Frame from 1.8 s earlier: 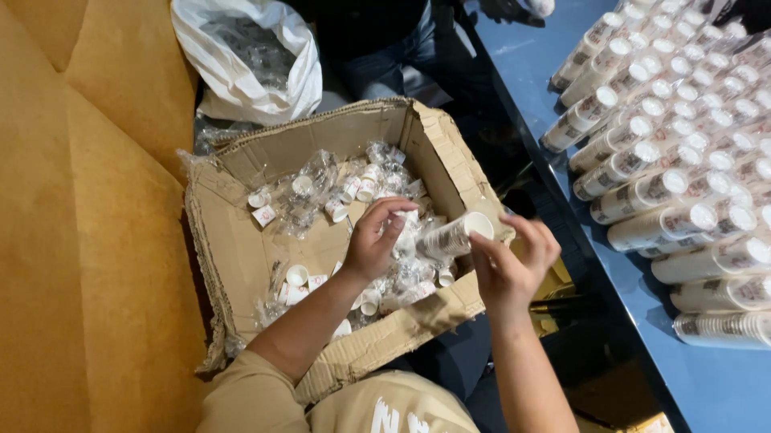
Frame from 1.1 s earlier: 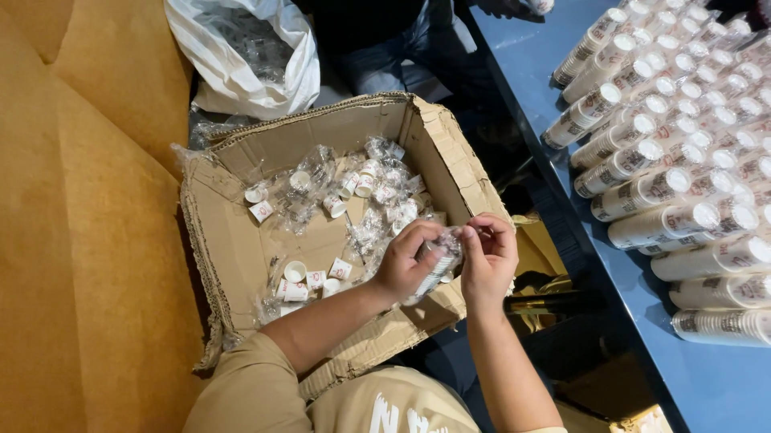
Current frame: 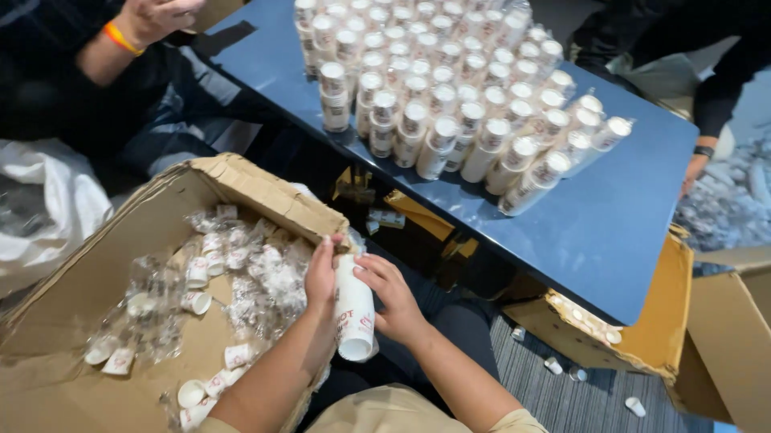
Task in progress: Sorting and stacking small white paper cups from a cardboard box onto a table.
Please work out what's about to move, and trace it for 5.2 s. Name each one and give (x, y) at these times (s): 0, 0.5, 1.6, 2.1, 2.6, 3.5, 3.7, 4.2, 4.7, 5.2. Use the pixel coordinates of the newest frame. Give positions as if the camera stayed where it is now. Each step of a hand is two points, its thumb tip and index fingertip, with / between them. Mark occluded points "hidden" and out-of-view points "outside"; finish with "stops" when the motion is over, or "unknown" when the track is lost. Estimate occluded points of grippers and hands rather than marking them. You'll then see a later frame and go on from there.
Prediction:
plastic-wrapped stack of paper cups: (354, 307) (592, 213) (553, 177) hidden hidden hidden hidden hidden hidden hidden
tall stack of white paper cups: hidden hidden hidden hidden hidden (273, 308) (272, 296) (289, 274) (288, 266) (293, 266)
bunch of crumpled clear plastic wrappers: (267, 289) (267, 289) (288, 275) (217, 269) (133, 282) stops
left hand: (325, 242)/(339, 239) (378, 264)/(377, 254) (283, 285)/(270, 263) (233, 286)/(233, 279) (260, 276)/(259, 267) (271, 300)/(261, 305) (274, 309)/(262, 303) (286, 271)/(266, 247) (230, 245)/(224, 243) (227, 220)/(225, 218)
right hand: (350, 308)/(356, 269) (556, 222)/(603, 222) (314, 243)/(309, 238) (312, 245)/(310, 239) (311, 248)/(309, 242) (302, 252)/(301, 244) (302, 254)/(301, 246) (295, 295)/(277, 254) (294, 283)/(285, 249) (296, 283)/(285, 251)

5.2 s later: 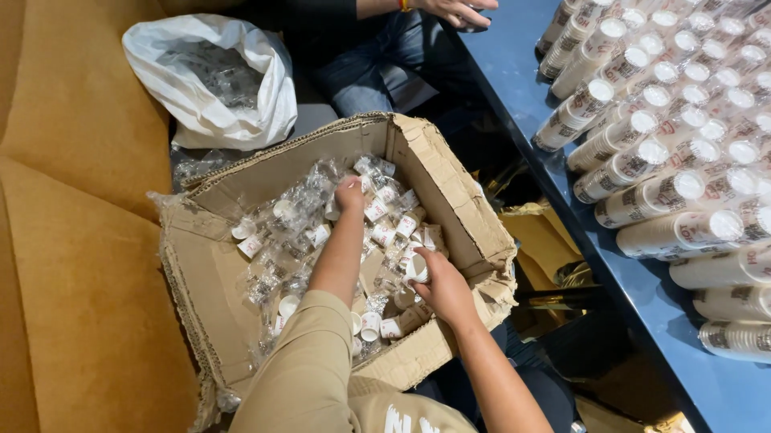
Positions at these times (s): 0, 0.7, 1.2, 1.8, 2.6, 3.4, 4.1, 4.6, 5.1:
tall stack of white paper cups: (416, 267) (410, 271) (413, 268) (411, 261) (451, 256) (455, 254) (408, 258) (427, 255) (430, 251)
left hand: (361, 179)/(359, 177) (385, 225)/(384, 223) (364, 213)/(355, 198) (402, 246)/(400, 234) (385, 258)/(389, 234) (414, 275)/(422, 262) (401, 250)/(403, 239) (407, 237)/(405, 233) (392, 221)/(398, 219)
right hand: (410, 284)/(416, 249) (408, 292)/(420, 252) (417, 291)/(422, 249) (413, 292)/(425, 252) (433, 268)/(470, 244) (437, 264)/(481, 239) (412, 291)/(420, 242) (418, 275)/(439, 236) (424, 273)/(449, 233)

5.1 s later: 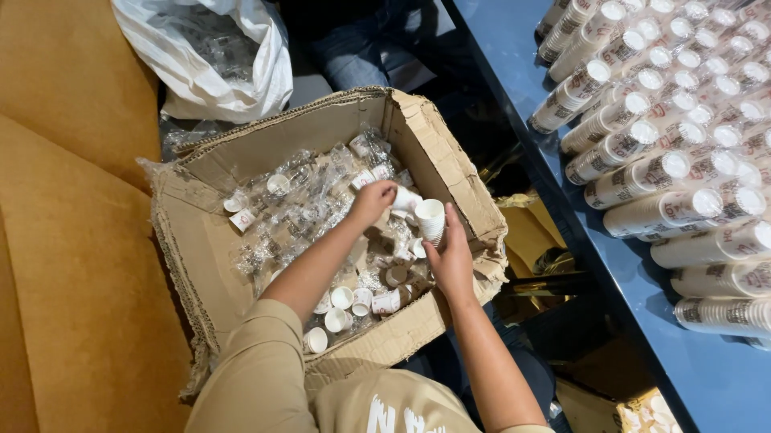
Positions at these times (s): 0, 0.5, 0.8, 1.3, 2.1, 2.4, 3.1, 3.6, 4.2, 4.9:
tall stack of white paper cups: (430, 221) (416, 234) (460, 223) (460, 222) (456, 220) (451, 211) (461, 216) (427, 227) (420, 231) (426, 233)
left hand: (394, 194)/(399, 193) (418, 216)/(424, 214) (411, 221)/(421, 206) (407, 248)/(412, 228) (427, 250)/(429, 228) (423, 222)/(426, 214) (422, 263)/(421, 211) (425, 266)/(421, 195) (332, 334)/(313, 327) (344, 299)/(346, 297)
right hand: (423, 243)/(450, 204) (415, 261)/(428, 212) (438, 238)/(496, 212) (439, 234)/(498, 208) (438, 234)/(494, 205) (432, 237)/(489, 201) (445, 230)/(504, 208) (414, 256)/(451, 208) (412, 256)/(447, 205) (417, 256)/(455, 206)

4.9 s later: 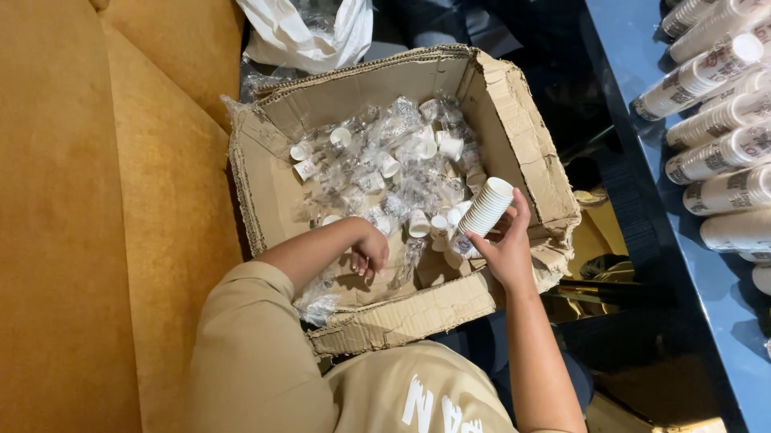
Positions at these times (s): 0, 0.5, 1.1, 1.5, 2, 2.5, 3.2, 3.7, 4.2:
tall stack of white paper cups: (482, 214) (496, 208) (501, 208) (508, 207) (501, 203) (501, 204) (519, 204) (532, 207) (527, 209)
clear plastic sleeve: hidden hidden hidden hidden hidden hidden hidden (442, 184) (454, 208)
left hand: (381, 267)/(383, 266) (416, 234)/(426, 214) (470, 256)/(463, 220) (431, 225)/(430, 217) (461, 218)/(465, 235) (451, 212)/(458, 211) (445, 203)/(449, 173) (420, 162)/(423, 171) (427, 183)/(414, 157)
right hand: (469, 236)/(519, 190) (479, 230)/(535, 193) (481, 230)/(551, 193) (486, 224)/(560, 194) (483, 224)/(554, 192) (479, 224)/(554, 195) (487, 221)/(574, 199) (513, 224)/(582, 203) (516, 225)/(569, 200)

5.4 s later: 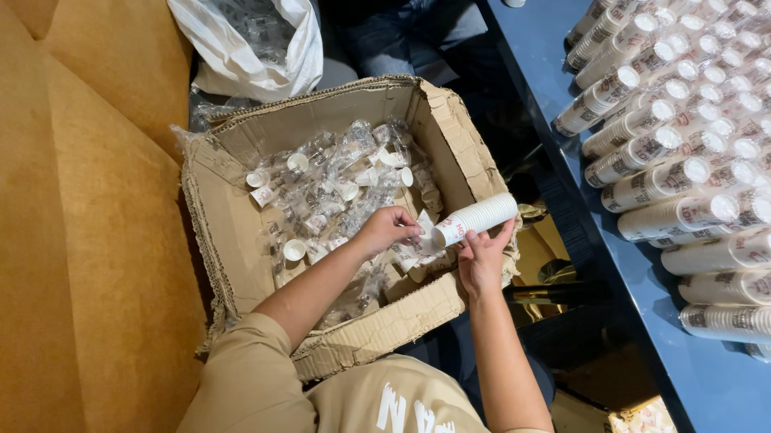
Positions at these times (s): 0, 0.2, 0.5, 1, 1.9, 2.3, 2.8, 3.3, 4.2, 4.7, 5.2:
tall stack of white paper cups: (475, 220) (474, 220) (475, 220) (474, 223) (435, 224) (423, 229) (420, 239) (421, 242) (516, 282) (689, 431) outside
clear plastic sleeve: (414, 244) (412, 247) (413, 245) (407, 244) (399, 260) (407, 252) (412, 251) (420, 245) (516, 276) (692, 428) outside
left hand: (417, 230)/(413, 228) (420, 230)/(417, 231) (417, 227)/(420, 227) (427, 249)/(427, 218) (425, 241)/(420, 204) (426, 259)/(420, 226) (418, 223)/(421, 220) (424, 244)/(420, 239) (506, 245)/(492, 228) (674, 391)/(660, 373) (673, 420)/(687, 393)
right hand: (467, 232)/(514, 213) (468, 231)/(511, 212) (463, 234)/(516, 216) (458, 236)/(522, 219) (419, 252)/(462, 213) (433, 245)/(446, 224) (427, 249)/(434, 235) (455, 248)/(473, 236) (465, 309)/(506, 260) (584, 412)/(630, 375) outside/(677, 430)

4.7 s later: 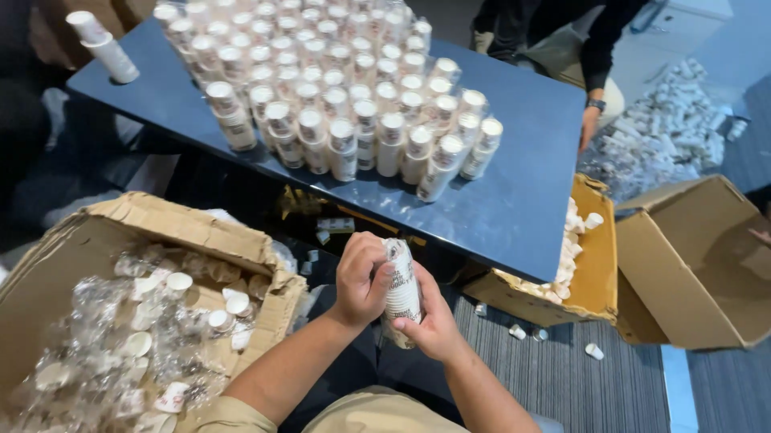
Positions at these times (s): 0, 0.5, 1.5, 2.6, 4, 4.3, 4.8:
tall stack of white paper cups: (401, 292) (455, 320) (440, 279) (467, 172) (446, 163) stops
clear plastic sleeve: (401, 289) (455, 317) (440, 279) (467, 172) (446, 163) stops
short stack of white paper cups: hidden hidden hidden hidden (216, 303) (228, 282) (224, 279)
left hand: (397, 264)/(389, 258) (444, 262)/(436, 237) (401, 232)/(398, 218) (354, 269)/(365, 269) (211, 308)/(214, 294) (219, 292)/(218, 280) (227, 296)/(224, 295)
right hand: (395, 323)/(406, 262) (450, 294)/(452, 265) (419, 292)/(441, 259) (449, 193)/(473, 175) (224, 281)/(218, 264) (217, 301)/(212, 262) (224, 291)/(228, 255)

